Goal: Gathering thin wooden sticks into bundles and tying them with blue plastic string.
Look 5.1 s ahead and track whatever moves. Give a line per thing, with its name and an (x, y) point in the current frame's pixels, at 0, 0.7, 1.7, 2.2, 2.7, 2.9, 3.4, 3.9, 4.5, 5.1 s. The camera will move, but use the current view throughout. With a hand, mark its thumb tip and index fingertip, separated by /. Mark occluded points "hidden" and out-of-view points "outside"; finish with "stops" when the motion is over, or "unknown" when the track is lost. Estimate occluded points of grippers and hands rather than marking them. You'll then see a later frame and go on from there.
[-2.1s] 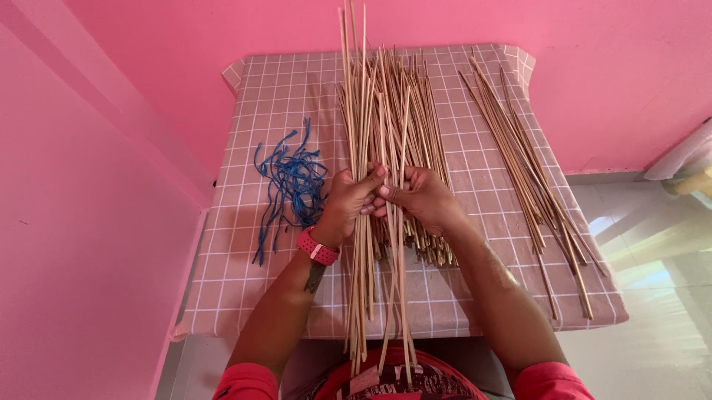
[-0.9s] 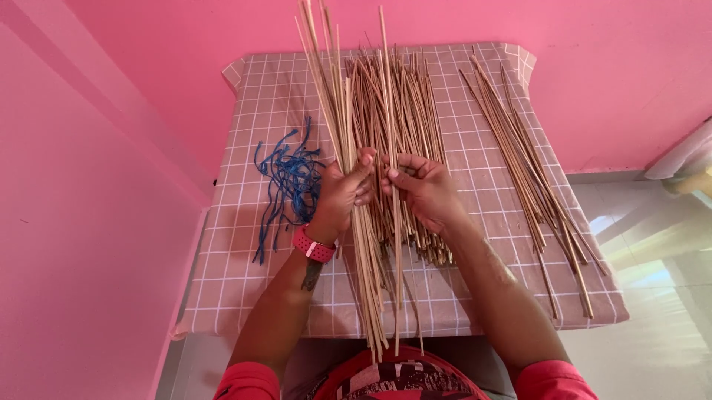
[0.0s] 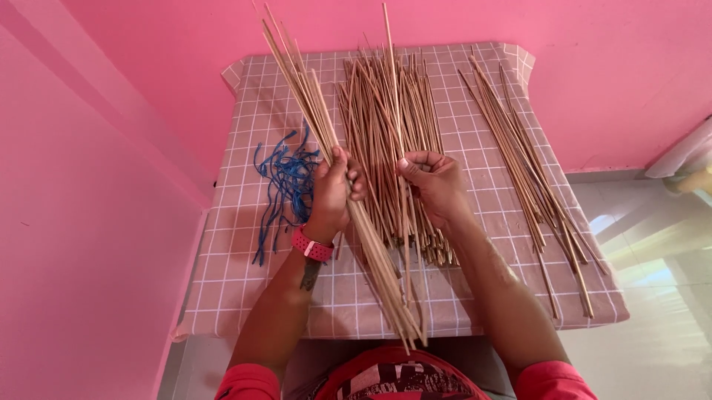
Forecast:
few thin wooden sticks: (402, 172) (380, 186) hidden hidden hidden hidden hidden hidden hidden hidden
few thin wooden sticks: hidden hidden hidden hidden (431, 159) (430, 157) (417, 137) (381, 147) (373, 152) (395, 152)
left hand: (335, 144)/(350, 156) (375, 162)/(372, 166) (346, 147)/(356, 155) (347, 147)/(357, 155) (350, 147)/(360, 155) (354, 150)/(361, 157) (362, 155)/(366, 159) (375, 163)/(372, 157) (376, 165)/(370, 163) (355, 150)/(358, 163)
right hand: (399, 157)/(403, 157) (379, 178)/(386, 178) (440, 154)/(445, 154) (404, 175)/(413, 176) (424, 165)/(421, 167) (430, 159)/(424, 159) (418, 150)/(412, 149) (373, 181)/(376, 176) (369, 182)/(365, 179) (387, 174)/(381, 167)

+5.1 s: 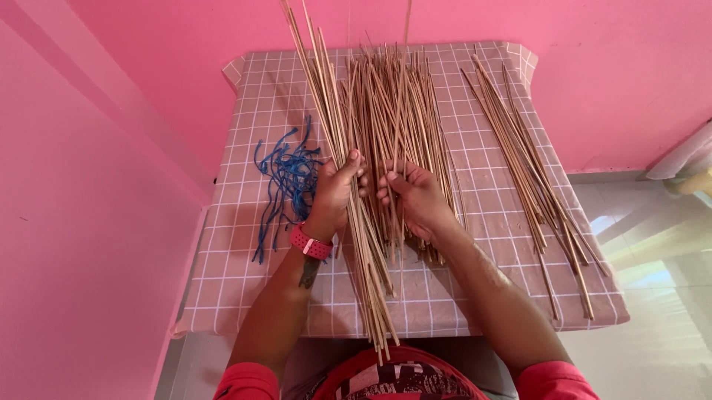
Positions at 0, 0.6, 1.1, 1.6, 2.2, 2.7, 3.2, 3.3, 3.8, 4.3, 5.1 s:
few thin wooden sticks: (396, 150) (384, 150) (393, 144) (366, 169) hidden hidden hidden hidden hidden hidden hidden
few thin wooden sticks: hidden hidden hidden hidden hidden hidden hidden hidden hidden (415, 166) (400, 147)
left hand: (356, 148)/(359, 161) (364, 152)/(365, 164) (348, 143)/(347, 153) (362, 146)/(367, 160) (353, 145)/(347, 147) (355, 147)/(352, 146) (355, 148)/(353, 144) (355, 147)/(352, 143) (356, 149)/(354, 144) (362, 159)/(356, 142) (355, 150)/(360, 146)
right hand: (388, 172)/(382, 165) (380, 179)/(372, 175) (399, 167)/(393, 155) (379, 182)/(370, 179) (460, 160)/(466, 150) (457, 165)/(457, 154) (433, 162)/(437, 163) (438, 160)/(437, 160) (433, 162)/(428, 159) (402, 173)/(414, 168) (405, 163)/(405, 165)

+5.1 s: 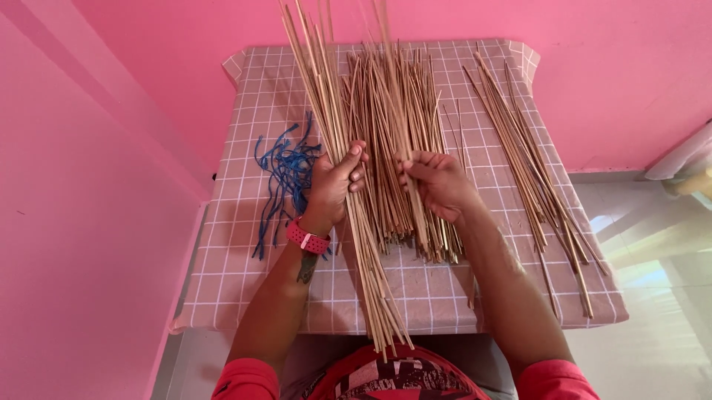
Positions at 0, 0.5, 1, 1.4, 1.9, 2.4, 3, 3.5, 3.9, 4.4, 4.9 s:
bundle of thin wooden sticks: (346, 176) (350, 180) (350, 180) (350, 180) (332, 172) (328, 170) (336, 175) stops
few thin wooden sticks: (403, 144) (374, 150) (397, 148) (390, 149) (397, 149) (379, 154) (363, 164) (379, 157) (387, 163) (378, 167) (385, 174)
left hand: (357, 147)/(362, 143) (369, 158)/(349, 135) (366, 156)/(366, 148) (372, 156)/(369, 150) (336, 134)/(349, 138) (336, 137)/(343, 145) (353, 141)/(351, 145) (348, 142)/(350, 141) (342, 134)/(342, 139) (340, 135)/(346, 147) (331, 131)/(346, 137)
right hand: (408, 161)/(407, 163) (382, 178)/(382, 174) (395, 166)/(388, 162) (392, 168)/(386, 164) (378, 182)/(374, 172) (363, 192)/(362, 190) (370, 187)/(369, 186) (382, 170)/(378, 174) (385, 171)/(373, 170) (378, 179)/(364, 179) (388, 181)/(377, 155)

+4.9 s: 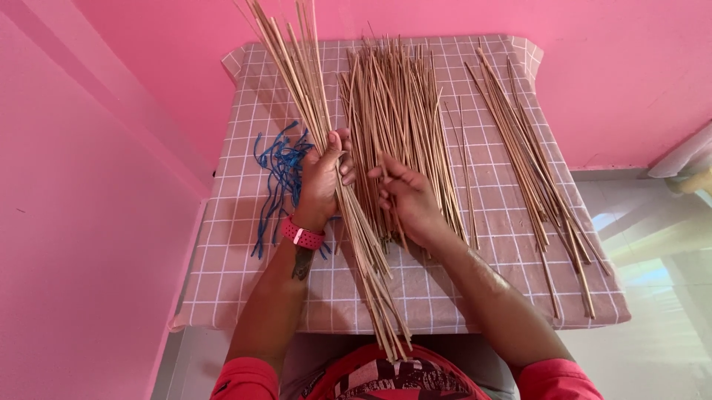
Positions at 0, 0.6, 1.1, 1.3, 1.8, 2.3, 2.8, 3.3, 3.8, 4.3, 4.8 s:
bundle of thin wooden sticks: (334, 171) (332, 171) (332, 170) (332, 171) (335, 172) (334, 158) (303, 137) (325, 165) (332, 161) (340, 166) (360, 169)
left hand: (330, 128)/(346, 134) (331, 130)/(340, 142) (332, 131)/(343, 145) (333, 131)/(344, 145) (334, 130)/(350, 134) (343, 110)/(356, 123) (322, 113)/(339, 98) (363, 173)/(367, 169) (367, 171)/(391, 149) (381, 179)/(400, 128) (373, 191)/(350, 112)
right hand: (388, 179)/(377, 153) (397, 163)/(388, 155) (408, 176)/(414, 175) (409, 176)/(410, 172) (396, 168)/(387, 158) (330, 244)/(347, 181) (285, 226)/(315, 227) (311, 237)/(315, 237) (312, 253)/(326, 252) (320, 269)/(333, 261) (336, 244)/(341, 230)

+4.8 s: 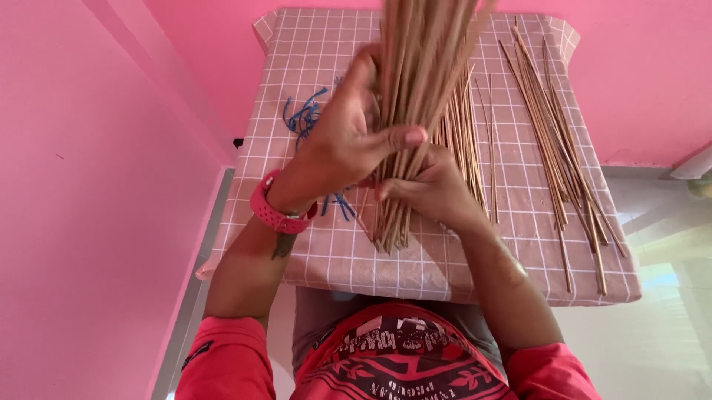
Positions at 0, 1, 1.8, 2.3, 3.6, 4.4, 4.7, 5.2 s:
bundle of thin wooden sticks: (409, 117) (421, 125) (417, 133) (420, 137) (445, 122) (478, 118) (437, 123) (463, 122)
left hand: (428, 128)/(412, 55) (427, 138)/(433, 132) (402, 141)/(411, 144) (395, 187)/(402, 188) (411, 196)/(385, 157) (453, 226)/(409, 224) (433, 227)/(433, 181) (434, 237)/(440, 224)
right hand: (374, 192)/(378, 181) (412, 192)/(431, 208) (417, 172)/(426, 166) (427, 195)/(428, 182) (387, 196)/(398, 188) (427, 155)/(411, 159) (370, 189)/(392, 188) (391, 193)/(405, 205)

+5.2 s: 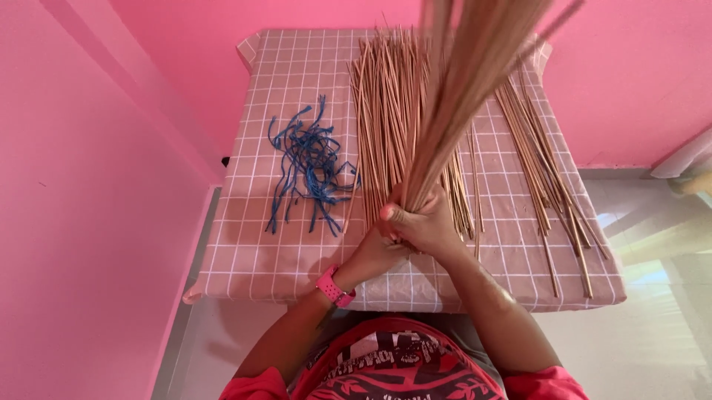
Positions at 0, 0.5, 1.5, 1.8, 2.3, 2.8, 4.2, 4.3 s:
bundle of thin wooden sticks: (442, 133) (519, 105) (431, 185) (426, 168) (429, 168) (421, 178) (451, 235) (457, 226)
blue plastic string: hidden hidden hidden hidden (323, 111) (327, 94) (375, 168) (389, 157)
left hand: (421, 246)/(426, 233) (400, 177)/(395, 183) (376, 101)/(374, 107) (332, 120)/(340, 119) (330, 103)/(334, 96) (342, 74)/(341, 72) (391, 140)/(395, 146) (387, 126)/(398, 155)
right hand: (374, 207)/(390, 217) (423, 126)/(426, 147) (375, 124)/(380, 145) (392, 98)/(384, 112) (397, 100)/(387, 114) (392, 111)/(388, 128) (402, 210)/(367, 190) (420, 194)/(386, 176)

